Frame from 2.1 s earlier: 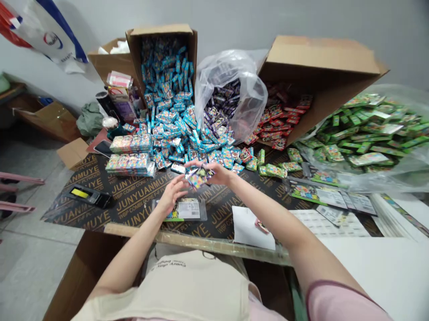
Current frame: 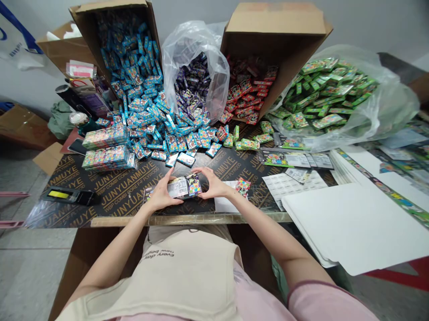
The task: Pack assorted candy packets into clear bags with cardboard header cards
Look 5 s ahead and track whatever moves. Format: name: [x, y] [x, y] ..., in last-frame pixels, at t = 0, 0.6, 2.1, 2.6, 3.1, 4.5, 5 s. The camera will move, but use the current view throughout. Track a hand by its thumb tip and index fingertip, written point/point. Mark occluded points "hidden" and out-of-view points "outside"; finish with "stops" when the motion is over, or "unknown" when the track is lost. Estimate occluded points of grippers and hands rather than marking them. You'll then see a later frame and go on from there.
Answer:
clear package with printed card: [172, 189] [171, 188] [171, 191] [175, 188] [169, 194] [158, 198] [166, 194]
green candy packet: hidden hidden hidden hidden [236, 151] [189, 194] [190, 194]
left hand: [181, 201]/[172, 168] [181, 198]/[175, 169] [177, 202]/[178, 172] [181, 198]/[177, 169] [184, 198]/[182, 177] [187, 195]/[183, 201] [174, 204]/[173, 175]
right hand: [198, 195]/[190, 174] [200, 162]/[204, 148] [192, 198]/[191, 174] [193, 187]/[193, 168] [235, 155]/[235, 148] [191, 207]/[187, 180] [189, 204]/[191, 178]

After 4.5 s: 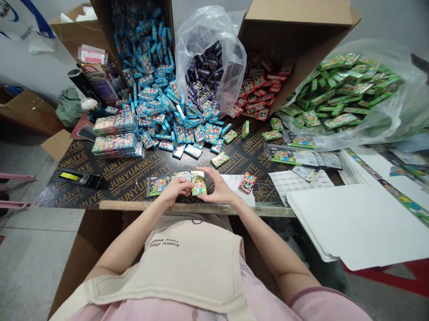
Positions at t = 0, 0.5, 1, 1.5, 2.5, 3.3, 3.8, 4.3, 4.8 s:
clear package with printed card: [168, 185] [173, 182] [181, 178] [198, 180] [198, 183] stops
green candy packet: [198, 183] [198, 183] [198, 174] hidden hidden hidden hidden hidden hidden
left hand: [196, 183]/[191, 189] [180, 193]/[181, 164] [186, 185]/[185, 158] [191, 162]/[190, 164] [197, 161]/[194, 159] [197, 166]/[204, 166] [197, 165]/[203, 165] [197, 167]/[202, 166] [194, 169]/[193, 171]
right hand: [199, 195]/[198, 169] [196, 193]/[199, 169] [196, 184]/[200, 160] [205, 151]/[212, 147] [205, 159]/[205, 158] [232, 170]/[234, 173] [232, 176]/[232, 177] [236, 175]/[235, 177] [201, 163]/[202, 150]

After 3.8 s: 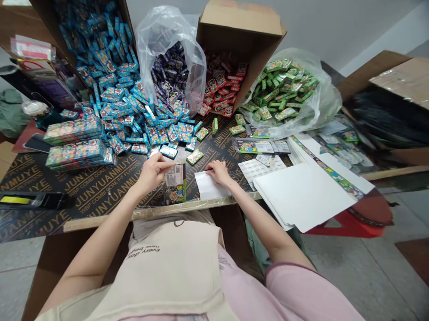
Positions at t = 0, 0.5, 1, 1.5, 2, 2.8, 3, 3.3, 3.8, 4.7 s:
clear package with printed card: [175, 184] [174, 184] [171, 186] [173, 185] [158, 185] [165, 183] [166, 185] [163, 186] [161, 187] [157, 188]
left hand: [170, 166]/[176, 165] [170, 167]/[175, 166] [167, 169]/[166, 172] [172, 167]/[171, 170] [153, 185]/[156, 173] [160, 167]/[158, 162] [162, 167]/[159, 165] [162, 168]/[159, 167] [163, 174]/[161, 175] [158, 175]/[158, 176]
right hand: [207, 170]/[207, 172] [210, 170]/[209, 171] [172, 163]/[172, 150] [169, 164]/[170, 153] [212, 169]/[212, 169] [215, 166]/[213, 167] [203, 161]/[204, 155] [171, 163]/[173, 151] [174, 168]/[172, 162] [160, 168]/[163, 155]

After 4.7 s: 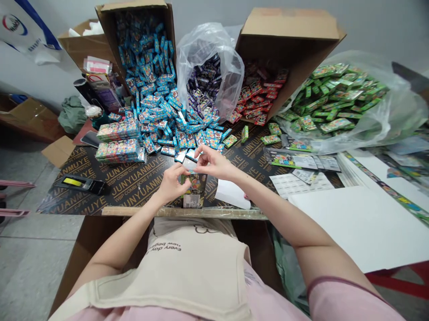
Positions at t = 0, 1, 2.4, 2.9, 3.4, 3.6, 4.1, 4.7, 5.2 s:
clear package with printed card: [194, 189] [143, 158] [118, 144] stops
clear package with printed card: hidden hidden [208, 162] [187, 192] [188, 190] [190, 188] [194, 176] [207, 181] [204, 183]
left hand: [189, 177]/[189, 178] [144, 163]/[148, 156] [217, 185]/[197, 145] [193, 188]/[203, 177] [192, 183]/[196, 180] [191, 179]/[192, 182] [191, 173]/[189, 176] [203, 186]/[202, 179] [190, 165]/[205, 167]
right hand: [193, 171]/[197, 159] [215, 159]/[210, 162] [218, 165]/[210, 155] [202, 169]/[205, 170] [201, 173]/[204, 153] [200, 173]/[197, 166] [197, 187]/[196, 181] [220, 157]/[207, 161] [213, 160]/[210, 165]

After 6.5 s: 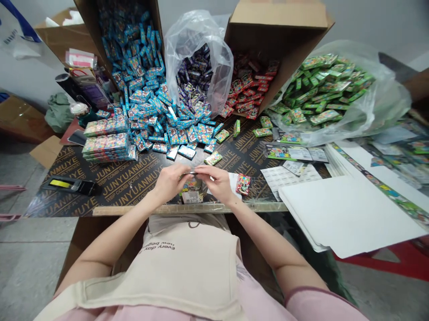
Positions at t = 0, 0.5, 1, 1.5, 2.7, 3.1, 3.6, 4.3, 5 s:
clear package with printed card: [192, 187] [164, 182] [154, 184] [159, 186] [171, 178] [167, 184] [165, 183] [164, 184] [157, 187]
blue candy packet: [187, 152] [186, 151] [184, 172] [191, 178] hidden hidden hidden hidden hidden
purple candy packet: hidden hidden hidden hidden hidden hidden hidden [192, 99] [187, 163]
left hand: [191, 174]/[193, 172] [148, 172]/[139, 161] [187, 173]/[185, 181] [171, 196]/[178, 172] [179, 189]/[175, 161] [178, 190]/[181, 170] [178, 190]/[181, 171] [178, 190]/[181, 171] [185, 166]/[185, 164]
right hand: [198, 174]/[194, 172] [189, 158]/[191, 148] [186, 181]/[187, 154] [189, 190]/[189, 168] [189, 176]/[186, 160] [187, 105]/[196, 94] [190, 100]/[202, 91] [191, 101]/[189, 100] [195, 162]/[196, 159]

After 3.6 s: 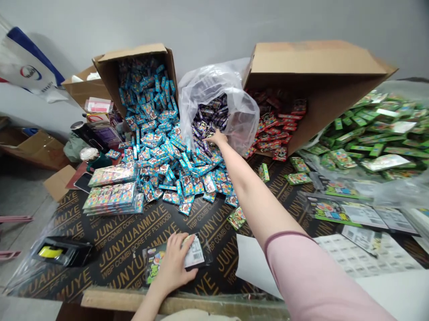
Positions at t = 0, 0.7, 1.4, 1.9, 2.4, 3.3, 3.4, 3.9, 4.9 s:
clear package with printed card: [174, 259] [173, 261] [162, 301] [162, 301] [169, 273] [185, 291] [181, 288] [176, 274] [180, 270]
purple candy packet: hidden [206, 145] [206, 249] [211, 268] [229, 277] [216, 291] [210, 278] hidden hidden
left hand: [191, 270]/[195, 238] [191, 270]/[195, 241] [204, 262]/[202, 246] [204, 282]/[206, 280] [195, 281]/[194, 241] [200, 302]/[196, 249] [200, 299]/[193, 246] [195, 281]/[197, 245] [202, 274]/[202, 244]
right hand: [203, 141]/[215, 131] [205, 147]/[203, 145] [218, 253]/[217, 241] [218, 296]/[226, 242] [227, 290]/[234, 256] [222, 316]/[226, 259] [222, 310]/[229, 261] [257, 215]/[264, 198] unknown

